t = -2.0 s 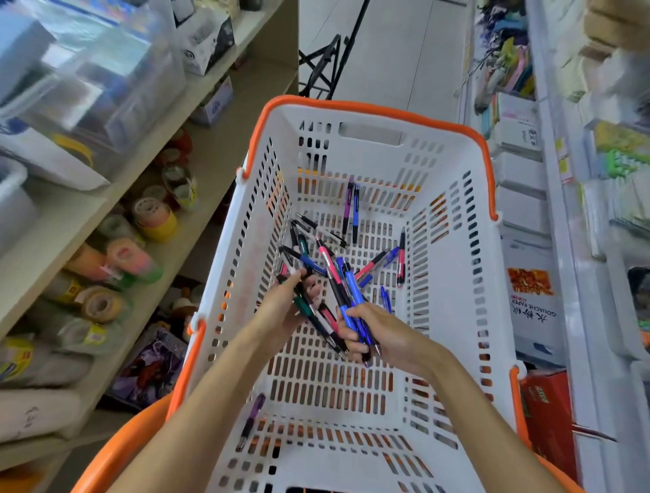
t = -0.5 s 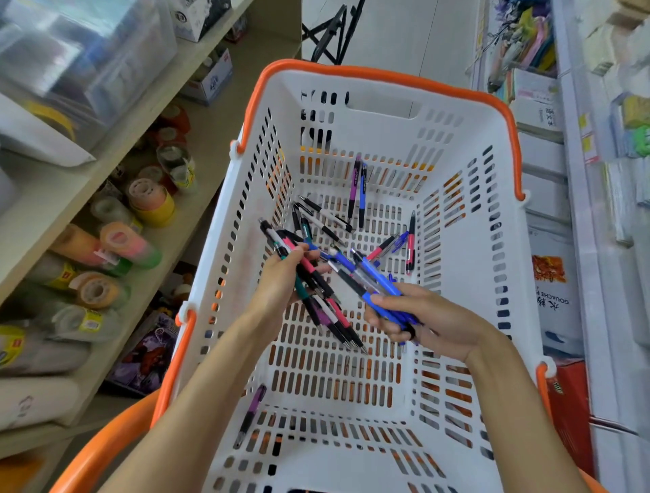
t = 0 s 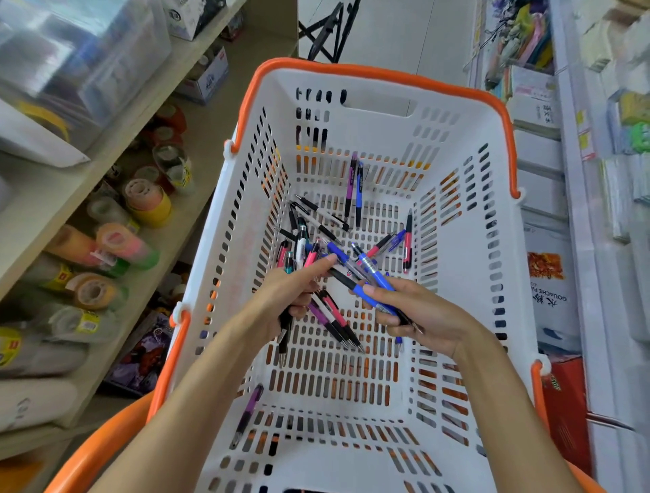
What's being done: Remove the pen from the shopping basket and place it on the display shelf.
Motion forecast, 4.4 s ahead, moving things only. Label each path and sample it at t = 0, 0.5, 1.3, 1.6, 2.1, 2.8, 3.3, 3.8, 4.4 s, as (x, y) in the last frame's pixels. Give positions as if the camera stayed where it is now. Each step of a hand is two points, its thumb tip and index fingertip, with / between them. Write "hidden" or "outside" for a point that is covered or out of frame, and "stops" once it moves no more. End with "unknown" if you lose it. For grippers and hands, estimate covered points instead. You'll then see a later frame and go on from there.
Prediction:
bunch of assorted pens: (295, 280) (316, 307) (289, 264) (285, 263) (319, 302) (322, 294) (193, 312) hidden hidden
blue pen with black grip: (378, 278) (411, 246) (367, 262) (399, 252) (386, 256) (354, 278) (264, 271) outside hidden
clear pen with blue cap: (348, 263) (387, 236) (334, 272) (338, 268) hidden hidden hidden hidden hidden
pink and black pen: (310, 259) (340, 289) (296, 249) (291, 253) (329, 279) (320, 303) (32, 407) hidden hidden
left hand: (337, 256)/(336, 279) (369, 305)/(363, 335) (323, 240)/(323, 256) (315, 257)/(309, 270) (358, 286)/(358, 306) (336, 264)/(354, 279) (214, 254)/(233, 266) unknown
right hand: (360, 289)/(348, 288) (382, 254)/(377, 273) (342, 279)/(323, 296) (364, 266)/(358, 272) (369, 253)/(361, 266) (349, 285)/(346, 266) (289, 248)/(263, 270) unknown

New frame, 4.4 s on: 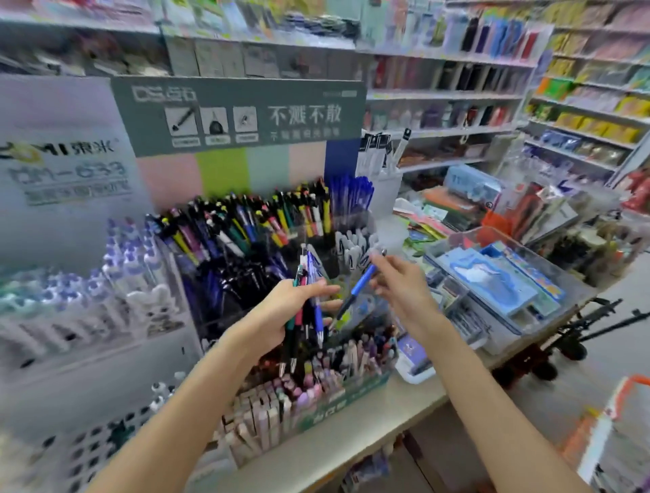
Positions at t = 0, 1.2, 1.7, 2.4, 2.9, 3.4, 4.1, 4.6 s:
bunch of assorted pens: (305, 310) (287, 271) (292, 276) (301, 275) (300, 272) (289, 278) (193, 299) (192, 290)
blue pen with black grip: (357, 288) (315, 211) hidden hidden hidden hidden hidden hidden
clear pen with blue cap: hidden hidden (309, 233) (363, 182) (348, 190) hidden hidden hidden
blue pen with black grip: hidden hidden hidden (314, 260) (313, 257) (302, 264) (252, 211) (254, 216)
pink and black pen: (299, 313) (284, 274) hidden hidden hidden hidden hidden hidden
left hand: (329, 282)/(336, 287) (307, 241)/(314, 242) (317, 238)/(329, 247) (320, 237)/(335, 241) (321, 239)/(335, 244) (311, 237)/(323, 241) (211, 250)/(231, 251) (212, 247)/(231, 247)
right hand: (372, 253)/(369, 266) (321, 193)/(311, 185) (311, 212)/(310, 222) (361, 176)/(366, 173) (342, 200)/(358, 196) (305, 227)/(301, 238) (248, 185)/(253, 174) (250, 191)/(270, 192)

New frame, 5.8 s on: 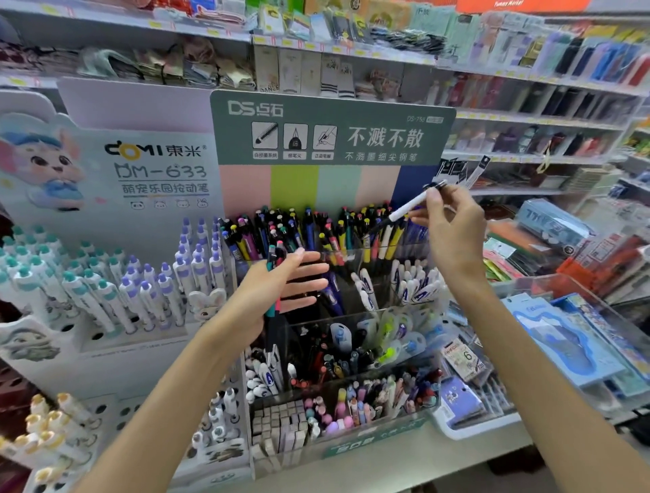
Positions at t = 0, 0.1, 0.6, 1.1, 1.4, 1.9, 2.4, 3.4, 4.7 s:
bunch of assorted pens: (273, 285) (272, 283) (274, 283) (306, 294) (296, 270) (278, 249) hidden hidden hidden
white and black pen: (408, 207) (392, 212) (349, 229) hidden hidden hidden hidden hidden hidden
pink and black pen: hidden hidden (280, 268) (316, 279) (389, 221) (361, 232) (355, 237) (360, 245) hidden
left hand: (303, 247)/(322, 252) (300, 247)/(318, 252) (307, 247)/(319, 253) (351, 276)/(361, 278) (331, 228)/(350, 248) (265, 203)/(285, 225) (319, 156)/(333, 153) (364, 218)/(353, 214) outside
right hand: (435, 188)/(427, 188) (411, 196)/(405, 193) (340, 220)/(338, 215) (316, 254)/(314, 255) (418, 189)/(410, 197) (365, 207)/(369, 203) (355, 220)/(360, 214) (376, 244)/(380, 220) outside

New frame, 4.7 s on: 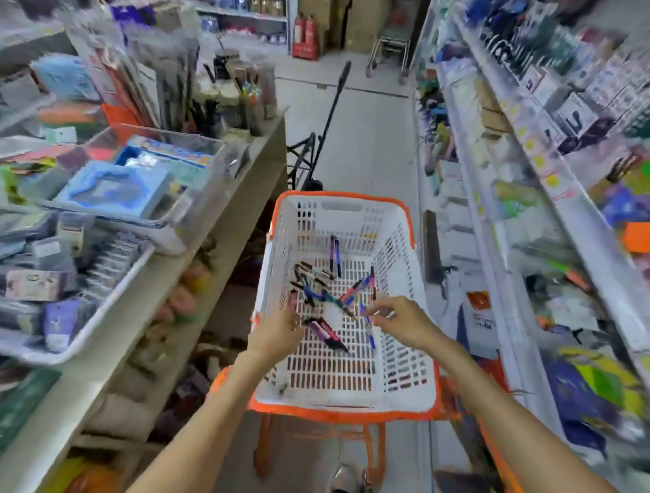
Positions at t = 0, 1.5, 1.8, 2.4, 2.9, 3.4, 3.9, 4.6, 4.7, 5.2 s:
bunch of mixed pens: (325, 333) (325, 333) (325, 333) (331, 331) (331, 337) (324, 335) (325, 323) (309, 329) (309, 329) (314, 327)
clear pen with blue cap: (368, 327) (359, 319) (336, 328) (338, 331) (338, 326) hidden hidden hidden hidden hidden
left hand: (299, 325)/(298, 322) (310, 343)/(311, 341) (322, 338)/(318, 336) (338, 327)/(324, 333) (330, 325)/(332, 333) (341, 319)/(326, 331) (337, 314)/(337, 323) (319, 320)/(321, 326) (317, 320)/(320, 327) (321, 317)/(327, 323)
right hand: (369, 316)/(363, 317) (360, 337)/(365, 325) (342, 336)/(342, 329) (345, 330)/(347, 320) (335, 341)/(335, 335) (329, 344)/(321, 335) (343, 310)/(339, 318) (346, 289)/(369, 292) (345, 292)/(367, 289) (342, 310)/(344, 316)

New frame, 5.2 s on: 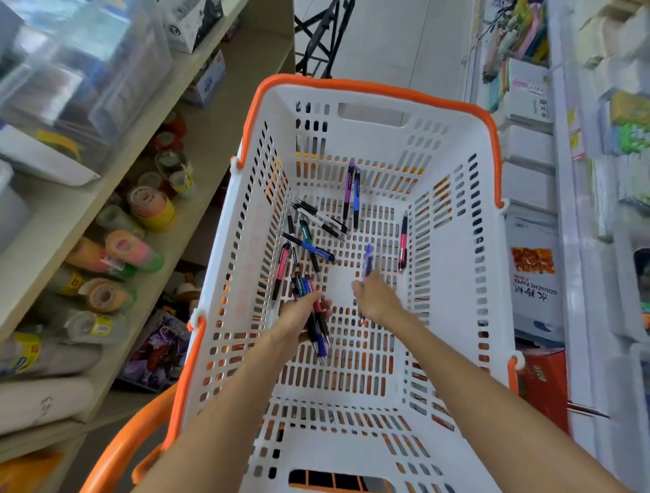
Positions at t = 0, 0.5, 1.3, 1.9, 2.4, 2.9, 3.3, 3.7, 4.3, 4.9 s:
bunch of mixed pens: (311, 313) (314, 314) (299, 378) outside hidden hidden hidden hidden hidden hidden
pink and black pen: (359, 280) (343, 323) (377, 410) outside hidden hidden hidden hidden hidden hidden
clear pen with blue cap: (368, 264) (331, 294) (306, 462) hidden hidden hidden hidden hidden hidden hidden
left hand: (323, 295)/(331, 304) (329, 296)/(336, 315) (320, 349)/(323, 352) (53, 432)/(105, 419) unknown
right hand: (355, 282)/(356, 289) (321, 324)/(326, 324) (360, 338)/(334, 332) (24, 488)/outside unknown

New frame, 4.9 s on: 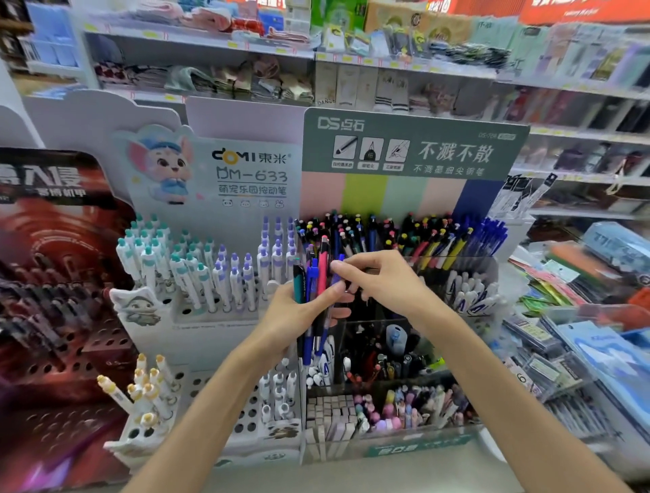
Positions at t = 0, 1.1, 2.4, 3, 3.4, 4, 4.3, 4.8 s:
bunch of mixed pens: (313, 300) (284, 297) (315, 290) (319, 287) (347, 298) (305, 289) (303, 290) (308, 292)
blue pen with black grip: (336, 280) (333, 246) hidden hidden hidden hidden hidden hidden
white and black pen: hidden hidden (395, 208) (370, 254) hidden hidden hidden hidden
pink and black pen: (323, 272) (291, 266) (327, 264) (333, 261) (375, 270) (382, 223) (371, 243) (374, 253)
left hand: (342, 283)/(343, 276) (312, 270)/(316, 269) (344, 270)/(346, 273) (335, 260)/(341, 262) (377, 277)/(381, 273) (327, 252)/(334, 257) (325, 259)/(327, 269) (325, 256)/(333, 260)
right hand: (333, 262)/(329, 271) (328, 227)/(332, 221) (407, 192)/(411, 183) (363, 235)/(370, 224) (375, 250)/(367, 254) (386, 202)/(388, 177) (365, 224)/(371, 209) (369, 231)/(384, 223)

